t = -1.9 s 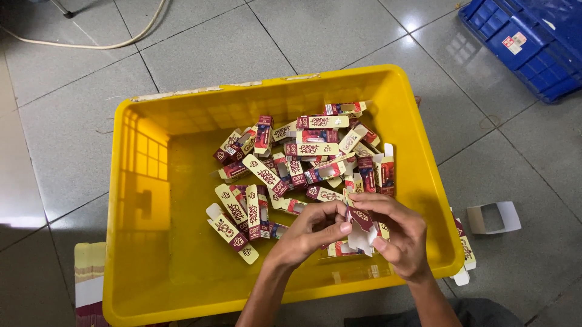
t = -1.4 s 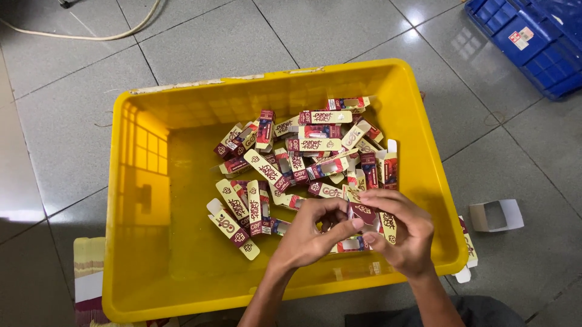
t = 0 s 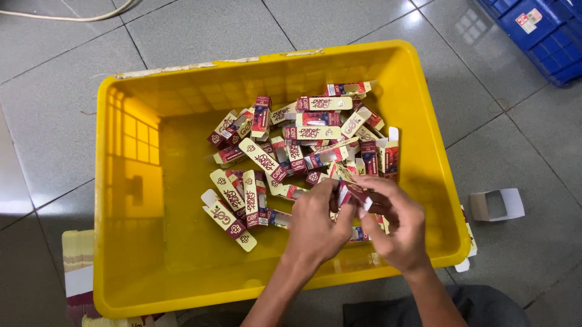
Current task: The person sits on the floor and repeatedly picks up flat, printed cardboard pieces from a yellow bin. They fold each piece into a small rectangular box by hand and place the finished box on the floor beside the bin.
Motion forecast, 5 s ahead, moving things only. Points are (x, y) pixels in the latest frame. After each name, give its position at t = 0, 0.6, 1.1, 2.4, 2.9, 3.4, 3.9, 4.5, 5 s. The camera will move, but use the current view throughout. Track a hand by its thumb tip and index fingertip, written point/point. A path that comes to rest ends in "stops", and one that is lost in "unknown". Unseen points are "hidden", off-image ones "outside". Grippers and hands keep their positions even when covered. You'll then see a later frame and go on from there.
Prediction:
maroon and cream printed carton: (351, 189) (340, 183) (384, 211) (373, 203) (364, 206) (363, 207) (363, 210) (358, 211) (356, 207)
left hand: (345, 201)/(347, 205) (341, 198)/(337, 201) (353, 229)/(372, 244) (378, 227)/(364, 231) (371, 222)/(361, 228) (364, 220)/(357, 229) (373, 224)/(366, 231) (368, 222)/(366, 229) (367, 214)/(361, 224)
right hand: (360, 215)/(361, 181) (349, 213)/(349, 216) (404, 252)/(402, 234) (388, 225)/(383, 203) (380, 223)/(374, 204) (382, 226)/(377, 215) (394, 219)/(394, 207) (385, 229)/(387, 211) (384, 216)/(384, 204)

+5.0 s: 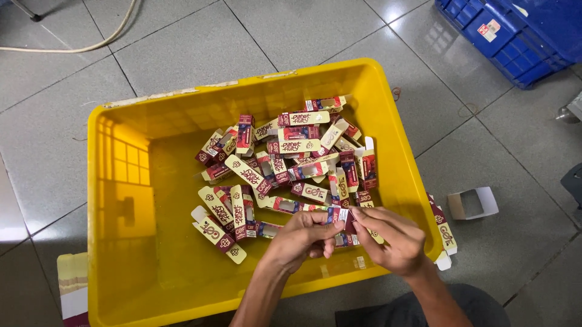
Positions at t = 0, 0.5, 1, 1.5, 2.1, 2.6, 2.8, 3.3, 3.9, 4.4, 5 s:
maroon and cream printed carton: (335, 217) (331, 216) (329, 214) (330, 213) (328, 217) (329, 212) (330, 185) (319, 154) stops
maroon and cream printed carton: (444, 229) (444, 229) (444, 229) (444, 229) (444, 229) (444, 229) (444, 229) (444, 229) (430, 222) (445, 223) (376, 215)
left hand: (341, 224)/(336, 235) (340, 224)/(336, 234) (335, 219)/(329, 229) (336, 221)/(338, 227) (337, 227)/(333, 235) (332, 217)/(340, 216) (299, 201)/(298, 185) (292, 197)/(284, 205) (311, 199)/(304, 189) (315, 199)/(307, 192) (335, 216)/(336, 199)
right hand: (358, 225)/(356, 213) (354, 226)/(355, 220) (345, 231)/(345, 216) (345, 232)/(349, 215) (346, 231)/(350, 225) (347, 228)/(355, 217) (350, 222)/(368, 197) (465, 210)/(465, 202) (416, 244)/(442, 229) (427, 240)/(447, 241) (371, 242)/(384, 207)

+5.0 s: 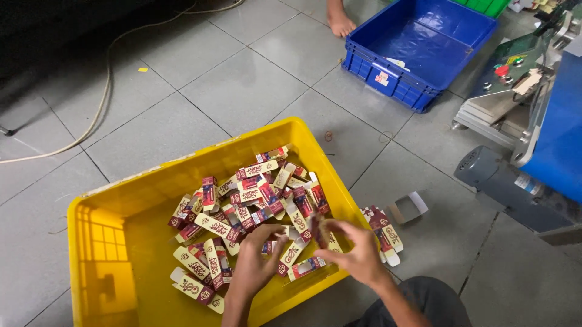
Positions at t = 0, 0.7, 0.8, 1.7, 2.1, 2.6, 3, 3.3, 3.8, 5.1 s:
maroon and cream printed carton: (319, 232) (283, 236) (283, 237) (290, 234) (301, 223) (299, 225) (300, 252) (303, 255) (299, 253) (295, 215)
bundle of flat cartons with white paper band: hidden hidden hidden hidden hidden hidden hidden hidden (373, 180) outside
left hand: (285, 240)/(285, 226) (289, 242)/(285, 243) (287, 243)/(282, 245) (279, 233)/(295, 223) (279, 228)/(283, 228) (286, 230)/(294, 241) (286, 242)/(277, 261) (293, 249)/(288, 261) (291, 240)/(290, 259) (275, 211)/(283, 225)
right hand: (318, 254)/(323, 223) (289, 254)/(289, 245) (290, 256)/(291, 252) (295, 247)/(292, 220) (300, 238)/(301, 222) (301, 238)/(299, 219) (302, 255)/(297, 233) (304, 261)/(303, 247) (294, 253)/(295, 243) outside/(41, 283)

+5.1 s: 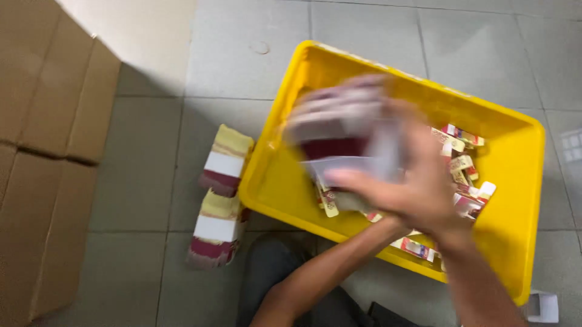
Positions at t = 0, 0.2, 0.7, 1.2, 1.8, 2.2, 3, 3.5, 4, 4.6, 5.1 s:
maroon and cream printed carton: (466, 205) (461, 198) (465, 187) (445, 203) (471, 231) (468, 232) (475, 224) (479, 225) (477, 219) (468, 218) (469, 221)
bundle of flat cartons with white paper band: (346, 141) (203, 139) (212, 161) (219, 172) stops
left hand: (448, 187)/(444, 203) (452, 183)/(439, 205) (457, 174)/(453, 184) (442, 182)/(434, 201) (458, 218)/(453, 233) (460, 223)/(454, 233) (474, 237)/(457, 240) (477, 236)/(463, 222) (464, 228)/(449, 230) (470, 223)/(454, 225) (467, 213)/(453, 226)
right hand: (342, 181)/(359, 102) (242, 155)/(194, 108) (235, 180)/(193, 148) (479, 226)/(486, 212) (495, 246)/(484, 225) (483, 245)/(478, 226) (482, 244)/(483, 223) (480, 240)/(492, 225) (483, 241)/(487, 221) (479, 232)/(480, 226) (467, 241)/(480, 217)

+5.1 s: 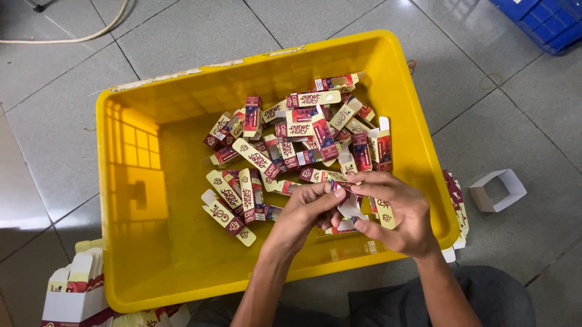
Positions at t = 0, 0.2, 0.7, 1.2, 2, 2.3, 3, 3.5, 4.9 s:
maroon and cream printed carton: (346, 196) (349, 195) (351, 191) (343, 180) (340, 180) (344, 181) (351, 186) (346, 183) (346, 190)
left hand: (341, 189)/(339, 206) (346, 191)/(344, 210) (361, 204)/(356, 208) (355, 192)/(345, 198) (339, 202)/(334, 201) (340, 200)/(338, 204) (350, 209)/(343, 199) (345, 203)/(342, 192) (352, 201)/(349, 209)
right hand: (349, 221)/(349, 190) (355, 212)/(355, 184) (359, 209)/(361, 188) (363, 196)/(357, 178) (360, 198)/(351, 182) (350, 204)/(353, 182) (368, 193)/(362, 182) (355, 198)/(353, 178) (365, 204)/(362, 198)

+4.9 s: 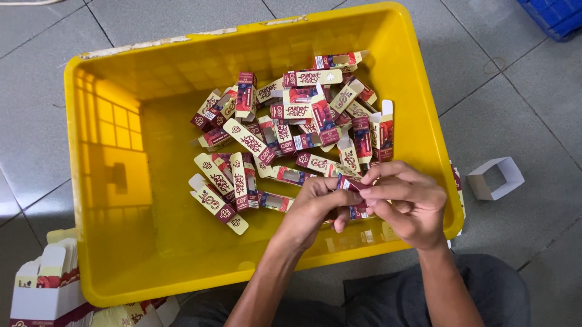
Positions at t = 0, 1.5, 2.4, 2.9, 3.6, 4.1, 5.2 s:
maroon and cream printed carton: (351, 185) (344, 185) (335, 177) (333, 176) (329, 174) (331, 177) (341, 179)
left hand: (358, 197)/(355, 205) (353, 206)/(354, 207) (350, 193)/(348, 197) (347, 190)/(347, 195) (344, 186)/(344, 194) (345, 188)/(346, 194) (346, 192)/(348, 196)
right hand: (370, 200)/(368, 194) (368, 196)/(368, 185) (363, 179)/(363, 178) (361, 179)/(359, 181) (348, 182)/(348, 183) (349, 186)/(349, 182) (359, 192)/(368, 175)

